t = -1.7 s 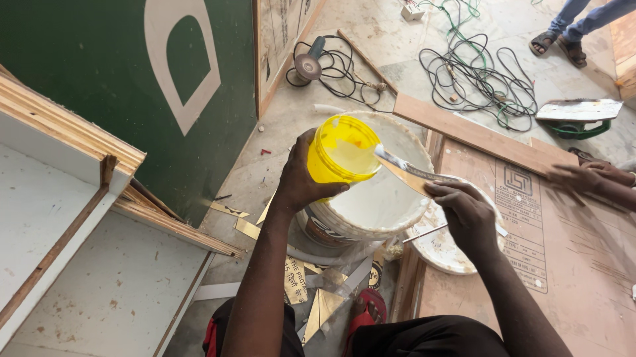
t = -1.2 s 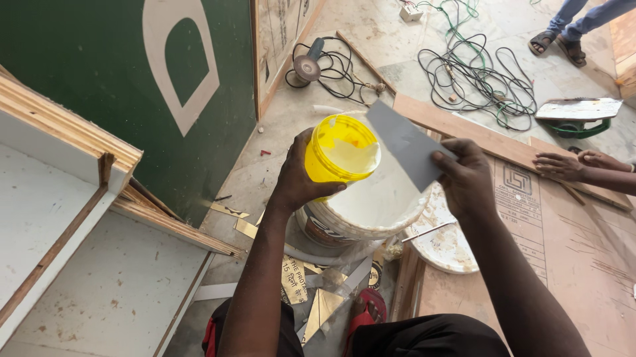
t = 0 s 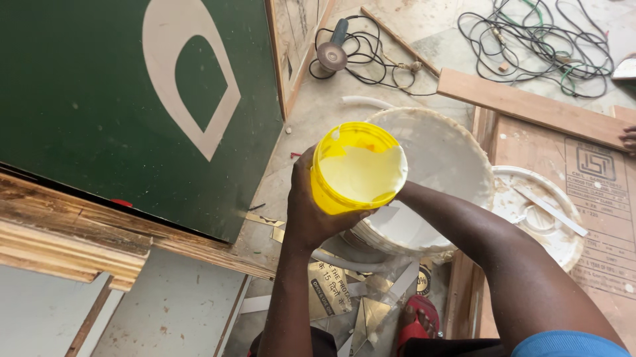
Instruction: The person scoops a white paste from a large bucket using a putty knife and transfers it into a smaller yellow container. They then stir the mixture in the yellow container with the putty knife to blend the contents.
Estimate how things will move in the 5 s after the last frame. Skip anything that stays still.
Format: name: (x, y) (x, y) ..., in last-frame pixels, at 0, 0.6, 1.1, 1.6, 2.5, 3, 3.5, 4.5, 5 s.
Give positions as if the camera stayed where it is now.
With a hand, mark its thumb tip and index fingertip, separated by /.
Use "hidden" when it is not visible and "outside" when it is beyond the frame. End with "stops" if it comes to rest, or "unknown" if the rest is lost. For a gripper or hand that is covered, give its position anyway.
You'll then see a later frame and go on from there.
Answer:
small yellow plastic container: (357, 169) (372, 168) (390, 171) (370, 175) (364, 174) (364, 174) (365, 174) (371, 167) (379, 169)
flat gray putty knife: (383, 213) (469, 169) (497, 139) (420, 183) (454, 186) (435, 165) (468, 183) (385, 219) (465, 172)
left hand: (369, 214)/(320, 147) (377, 213)/(340, 140) (392, 214)/(362, 141) (377, 216)/(345, 149) (371, 215)/(336, 150) (369, 214)/(337, 149) (369, 215)/(338, 150) (376, 213)/(337, 143) (381, 213)/(349, 143)
right hand: (342, 191)/(333, 179) (497, 150)/(487, 142) (568, 125)/(569, 117) (452, 210)/(449, 201) (500, 211)/(485, 207) (471, 173)/(463, 156) (497, 180)/(489, 171) (358, 188)/(352, 182) (502, 162)/(489, 152)

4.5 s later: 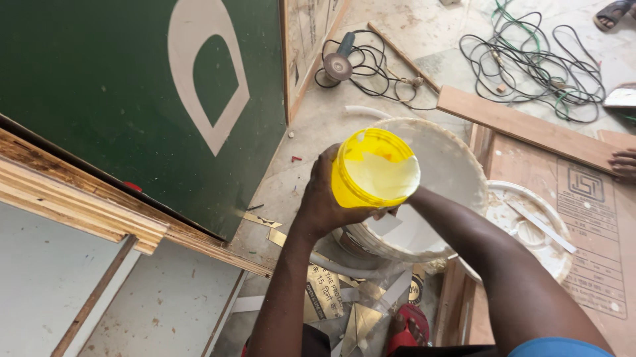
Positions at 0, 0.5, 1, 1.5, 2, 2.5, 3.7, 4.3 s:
flat gray putty knife: (384, 224) (463, 181) (465, 159) (407, 181) (441, 192) (479, 177) (449, 175) (493, 178)
right hand: (359, 193)/(352, 187) (498, 172)/(487, 163) (538, 167)/(528, 153) (435, 209)/(426, 196) (475, 218)/(462, 209) (522, 204)/(519, 197) (484, 192)/(479, 175) (526, 198)/(529, 185)

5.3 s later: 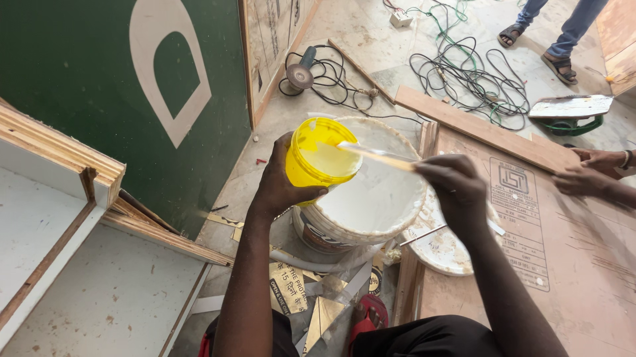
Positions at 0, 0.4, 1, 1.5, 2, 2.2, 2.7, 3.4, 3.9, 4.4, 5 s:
small yellow plastic container: (322, 155) (322, 154) (323, 153) (316, 137) (310, 140) (310, 145) (314, 148) (334, 153) (322, 158) stops
flat gray putty knife: (383, 158) (394, 172) (400, 160) (383, 177) (350, 206) (339, 216) (396, 155) (374, 147) (359, 162) (391, 170) (410, 154)
left hand: (325, 194)/(300, 136) (325, 193)/(298, 135) (324, 193)/(299, 133) (319, 177)/(283, 119) (319, 178)/(277, 118) (317, 185)/(279, 121) (314, 186)/(292, 121) (335, 192)/(309, 131) (327, 195)/(300, 138) stops
right hand: (420, 176)/(416, 170) (427, 185)/(414, 185) (430, 168)/(425, 155) (405, 173)/(394, 155) (305, 178)/(299, 174) (313, 190)/(306, 186) (426, 140)/(417, 132) (422, 150)/(413, 145) (389, 172)/(372, 171) (427, 176)/(408, 177) (443, 165)/(444, 152)

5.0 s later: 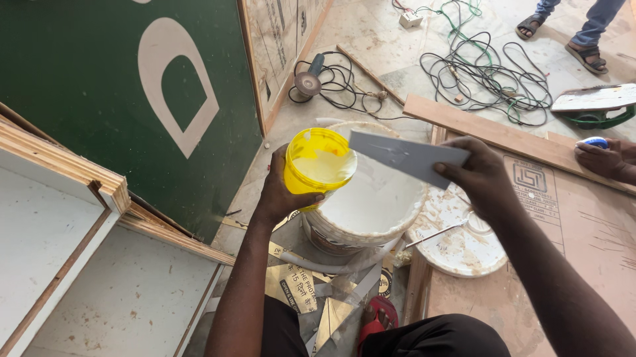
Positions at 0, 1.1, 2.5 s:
flat gray putty knife: (405, 158) (422, 148) (362, 165)
right hand: (438, 167)/(440, 154) (450, 166)/(465, 155) (389, 167)/(381, 158)

